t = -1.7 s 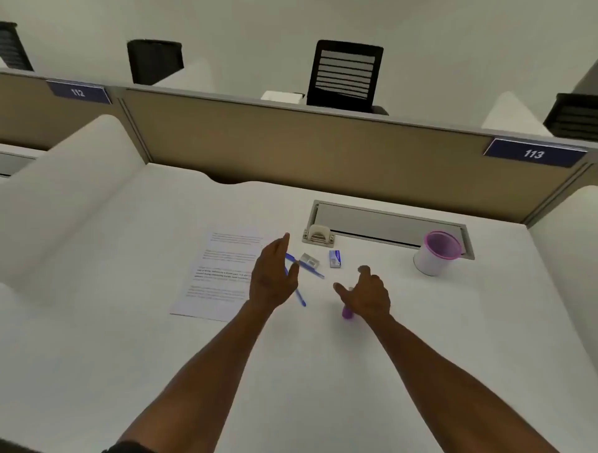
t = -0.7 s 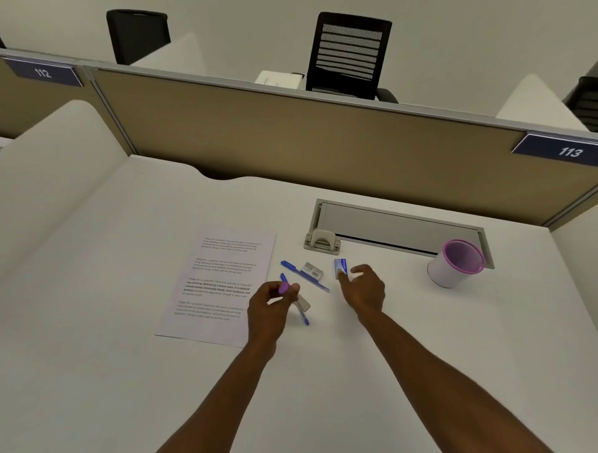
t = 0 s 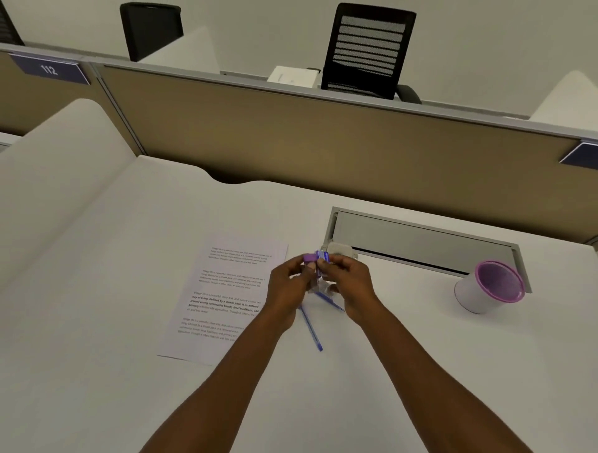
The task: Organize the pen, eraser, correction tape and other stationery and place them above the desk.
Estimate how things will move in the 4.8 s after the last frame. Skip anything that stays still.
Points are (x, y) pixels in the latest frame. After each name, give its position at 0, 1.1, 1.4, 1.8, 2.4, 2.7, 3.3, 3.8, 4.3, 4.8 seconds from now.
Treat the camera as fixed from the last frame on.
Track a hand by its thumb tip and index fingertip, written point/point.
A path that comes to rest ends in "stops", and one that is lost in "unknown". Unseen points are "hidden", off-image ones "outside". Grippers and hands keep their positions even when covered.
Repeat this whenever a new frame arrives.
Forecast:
small tube with purple cap: (312, 262) (310, 220) stops
blue and white eraser: (323, 257) (317, 221) stops
small grey-white eraser with barcode: (327, 289) (327, 289) (327, 289) (322, 291) (313, 296) (297, 264) (316, 212) (326, 219) (316, 223) (290, 212)
blue ballpoint pen: (322, 297) (322, 297) (322, 297) (317, 294) (306, 290) (289, 265) (292, 214) (307, 216) stops
blue ballpoint pen: (308, 324) (308, 324) (308, 324) (307, 321) (306, 306) (288, 275) (288, 218) (303, 219) stops
left hand: (315, 264)/(313, 255) (310, 211)/(301, 216) (293, 221)/(294, 222) (315, 303)/(300, 296) (302, 293)/(306, 289) (288, 262)/(294, 259) (297, 204)/(291, 209) (295, 200)/(289, 203) (293, 204)/(291, 208) (293, 219)/(293, 197)
right hand: (319, 262)/(322, 256) (320, 210)/(329, 221) (336, 220)/(336, 226) (314, 294)/(324, 278) (304, 290)/(312, 290) (290, 262)/(299, 259) (312, 204)/(321, 206) (323, 211)/(329, 212) (314, 215)/(321, 215) (292, 200)/(295, 207)

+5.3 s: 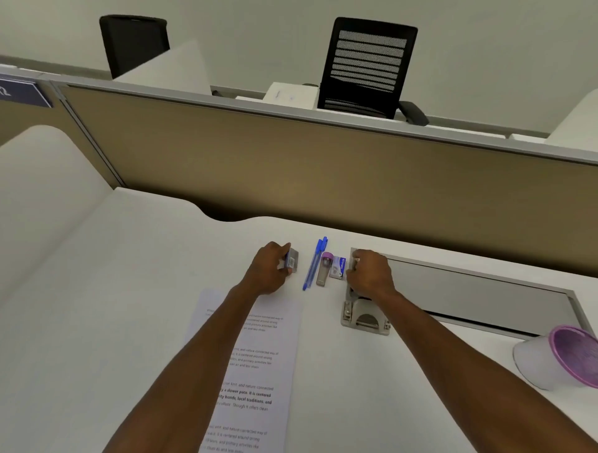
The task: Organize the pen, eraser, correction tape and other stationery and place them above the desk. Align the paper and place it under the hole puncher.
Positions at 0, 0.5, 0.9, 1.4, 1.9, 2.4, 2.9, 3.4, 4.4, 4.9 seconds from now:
small grey-white eraser with barcode: (291, 261) (303, 262) (304, 263) (309, 265) (315, 263) stops
left hand: (290, 268)/(285, 245) (303, 271)/(295, 257) (306, 275)/(299, 261) (310, 272)/(305, 267) (313, 272)/(303, 249) (307, 274)/(293, 241) (322, 298)/(298, 241) (426, 385)/(379, 274) (190, 425)/(147, 367) (189, 447)/(150, 408)
right hand: (349, 273)/(353, 260) (336, 274)/(343, 269) (343, 273)/(346, 267) (351, 272)/(348, 272) (359, 266)/(357, 255) (372, 267)/(376, 254) (421, 309)/(438, 269) (532, 387)/outside (250, 442)/(293, 360) outside/(272, 403)

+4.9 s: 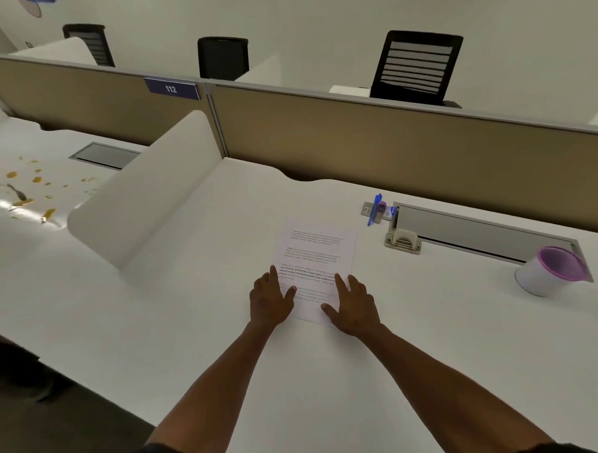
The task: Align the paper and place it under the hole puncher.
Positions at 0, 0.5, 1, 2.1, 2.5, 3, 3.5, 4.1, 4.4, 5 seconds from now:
stack of printed paper: (313, 273) (311, 271) (312, 268) (350, 282) (377, 292) (395, 295) (396, 294) (397, 290) (402, 281) (401, 280)
left hand: (293, 286)/(269, 267) (283, 266)/(262, 265) (275, 273)/(276, 264) (309, 249)/(310, 252) (333, 268)/(337, 261) (353, 261)/(344, 256) (341, 262)/(339, 255) (341, 262)/(340, 247) (347, 254)/(345, 240) (347, 254)/(345, 241)
right hand: (322, 303)/(339, 275) (323, 309)/(336, 282) (323, 307)/(337, 283) (398, 264)/(398, 266) (429, 297)/(431, 298) (455, 297)/(447, 301) (457, 296)/(448, 297) (463, 299)/(457, 290) (466, 289)/(465, 281) (464, 292)/(461, 284)

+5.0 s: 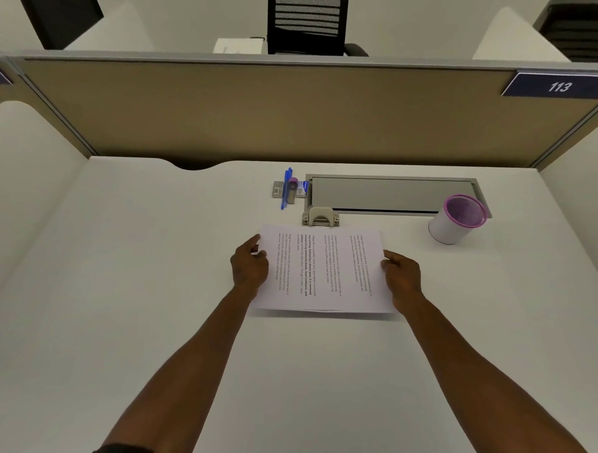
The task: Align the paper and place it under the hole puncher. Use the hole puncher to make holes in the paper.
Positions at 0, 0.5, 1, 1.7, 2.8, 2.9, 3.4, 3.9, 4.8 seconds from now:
left hand: (260, 251)/(256, 236) (260, 248)/(255, 234) (262, 243)/(256, 228) (305, 238)/(301, 214) (305, 244)/(290, 219) stops
right hand: (385, 262)/(382, 252) (381, 257)/(378, 249) (382, 252)/(376, 244) (344, 234)/(346, 212) (319, 207)/(324, 207) (320, 208)/(324, 207) (318, 210)/(323, 210) (318, 213)/(322, 213) (322, 208)/(325, 207)

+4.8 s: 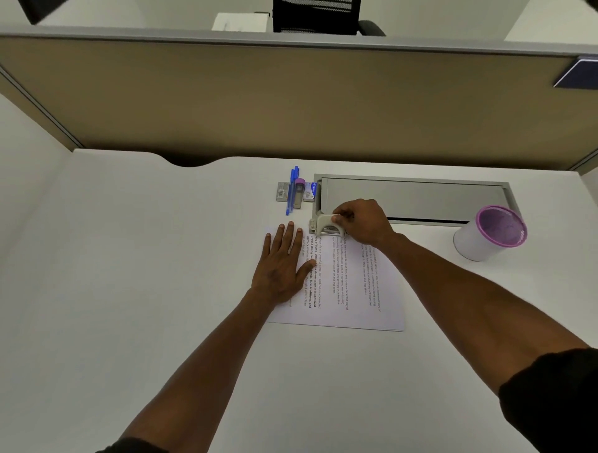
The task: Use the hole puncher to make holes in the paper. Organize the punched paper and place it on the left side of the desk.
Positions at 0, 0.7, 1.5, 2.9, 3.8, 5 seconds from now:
stack of printed paper: (332, 278) (332, 278) (332, 278) (312, 288) (346, 328) (524, 328)
left hand: (313, 260)/(298, 228) (323, 252)/(309, 221) (325, 248)/(328, 222) (325, 251)/(326, 223) (347, 271)/(343, 260) (428, 293)/(430, 279)
right hand: (333, 217)/(336, 215) (342, 232)/(349, 225) (357, 237)/(362, 226) (357, 248)/(355, 248) (370, 264)/(367, 263) (521, 308)/(519, 287)

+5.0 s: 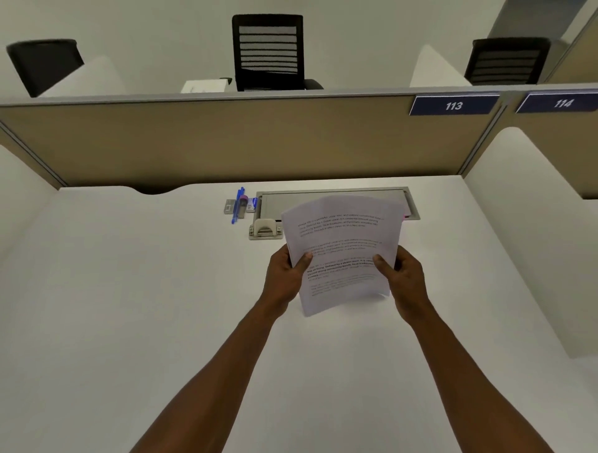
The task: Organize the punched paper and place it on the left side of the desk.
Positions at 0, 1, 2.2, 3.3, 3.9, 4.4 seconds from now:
stack of printed paper: (343, 252) (359, 251) (363, 249) (351, 227) (350, 230) (362, 227)
left hand: (310, 253)/(312, 243) (323, 263)/(322, 251) (318, 258)/(321, 242) (309, 248)/(311, 238) (305, 251)/(310, 239) (319, 242)/(326, 229)
right hand: (375, 256)/(375, 243) (389, 260)/(384, 251) (391, 263)/(388, 253) (393, 237)/(394, 236) (387, 242)/(389, 233) (392, 245)/(389, 237)

